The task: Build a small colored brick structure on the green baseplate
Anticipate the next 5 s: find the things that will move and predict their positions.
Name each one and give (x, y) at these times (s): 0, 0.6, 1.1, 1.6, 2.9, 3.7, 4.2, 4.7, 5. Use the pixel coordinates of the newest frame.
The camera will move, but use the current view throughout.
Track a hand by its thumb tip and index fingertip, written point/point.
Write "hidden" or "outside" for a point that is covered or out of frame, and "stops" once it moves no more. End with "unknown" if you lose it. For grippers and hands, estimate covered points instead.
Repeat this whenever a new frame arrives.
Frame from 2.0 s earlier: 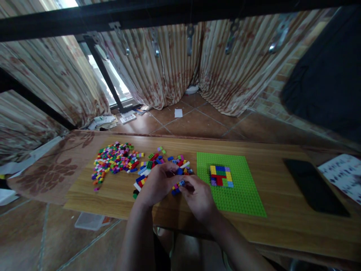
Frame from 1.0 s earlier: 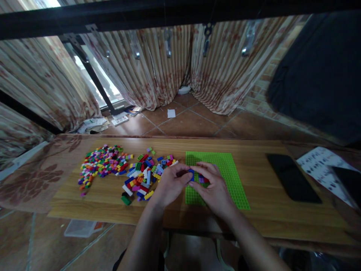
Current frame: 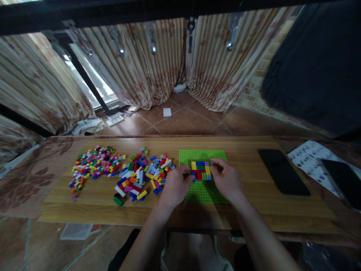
left hand: (193, 177)/(194, 173) (194, 177)/(195, 175) (193, 174)/(195, 173) (202, 182)/(193, 171) (121, 189)/(127, 182) (132, 181)/(136, 172) (137, 177)/(138, 174) (137, 173)/(138, 170) (135, 175)/(138, 171)
right hand: (212, 166)/(209, 161) (210, 166)/(207, 162) (211, 167)/(206, 163) (210, 167)/(206, 164) (177, 183)/(173, 180) (177, 181)/(173, 179) (181, 178)/(176, 177) (172, 183)/(165, 178) (165, 185)/(161, 179)

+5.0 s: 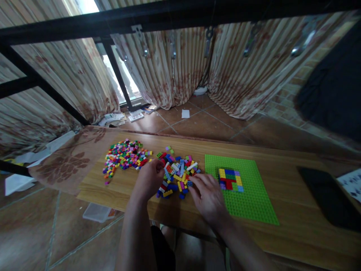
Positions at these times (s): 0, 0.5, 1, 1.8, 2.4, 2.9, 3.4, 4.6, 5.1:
small light blue brick: (190, 183) (190, 184) (215, 177) (222, 182) (224, 181) (224, 182) (223, 182) stops
left hand: (162, 171)/(165, 168) (175, 169)/(176, 166) (214, 184)/(222, 176) (224, 187)/(225, 186) (222, 185)/(223, 177) (222, 182)/(224, 175) (223, 179)/(219, 171) (221, 170)/(219, 174) (193, 154)/(191, 157)
right hand: (191, 186)/(188, 179) (191, 188)/(187, 183) (220, 175)/(217, 174) (256, 169)/(252, 167) (255, 170)/(251, 169) (243, 175)/(246, 169) (242, 176)/(245, 169) (243, 174)/(245, 170) (242, 177)/(243, 173)

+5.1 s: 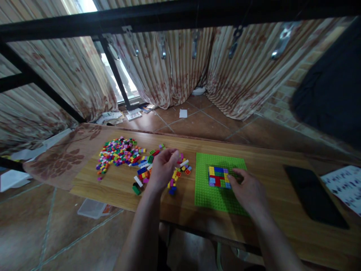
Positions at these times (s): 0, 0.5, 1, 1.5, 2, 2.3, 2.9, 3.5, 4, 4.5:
small blue square brick: hidden hidden hidden (184, 179) (208, 175) (211, 177) stops
left hand: (181, 151)/(181, 154) (153, 146)/(154, 147) (153, 147)/(153, 147) (171, 154)/(171, 155) (208, 172)/(206, 184) (213, 174)/(209, 184) (205, 181)/(201, 190) (207, 183)/(208, 190) stops
right hand: (230, 174)/(232, 171) (213, 173)/(211, 170) (175, 191)/(169, 189) (187, 181)/(182, 179) (209, 177)/(209, 167) (210, 179)/(208, 171) (212, 186)/(208, 185) (214, 186)/(212, 186) (220, 181)/(219, 179) (216, 181)/(216, 179)

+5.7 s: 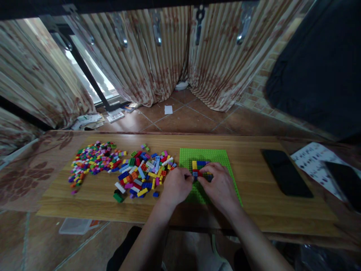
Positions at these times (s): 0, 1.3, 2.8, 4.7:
green baseplate with brick structure: (209, 175) (205, 179) (206, 177) (255, 188)
left hand: (192, 178)/(194, 183) (192, 178)/(193, 183) (185, 162)/(187, 159) (205, 226)/(192, 197)
right hand: (202, 175)/(199, 173) (207, 170)/(205, 164) (205, 183)/(200, 159) (255, 176)/(243, 161)

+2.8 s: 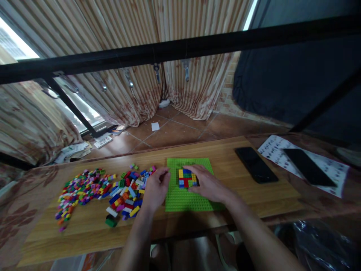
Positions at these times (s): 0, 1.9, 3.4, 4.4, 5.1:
green baseplate with brick structure: (192, 184) (229, 188) (189, 194) stops
left hand: (170, 174)/(172, 170) (193, 228)/(179, 205) (117, 178)/(118, 171) (114, 196)/(116, 190) (134, 192)/(137, 185)
right hand: (191, 189)/(183, 168) (215, 173)/(208, 163) (165, 188)/(159, 178) (150, 188)/(143, 185) (145, 190)/(140, 187)

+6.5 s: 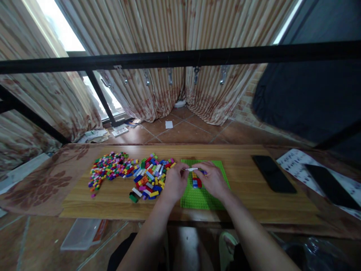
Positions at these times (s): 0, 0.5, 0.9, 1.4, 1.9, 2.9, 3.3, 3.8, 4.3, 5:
long white brick: (192, 169) (201, 169) (198, 169) (197, 170) stops
left hand: (187, 171)/(191, 170) (193, 170)/(199, 169) (191, 170)/(196, 170) (190, 172)/(195, 171) (191, 171)/(197, 170) (193, 169)/(196, 174) (192, 170)/(196, 175) (191, 169)/(194, 166) (193, 170)/(197, 166) (186, 167)/(189, 162)
right hand: (195, 170)/(190, 169) (206, 169)/(200, 167) (204, 170)/(198, 167) (202, 170)/(196, 169) (203, 171)/(198, 170) (202, 170)/(198, 171) (202, 171)/(198, 171) (205, 166)/(200, 166) (203, 169)/(200, 172) (204, 169)/(201, 173)

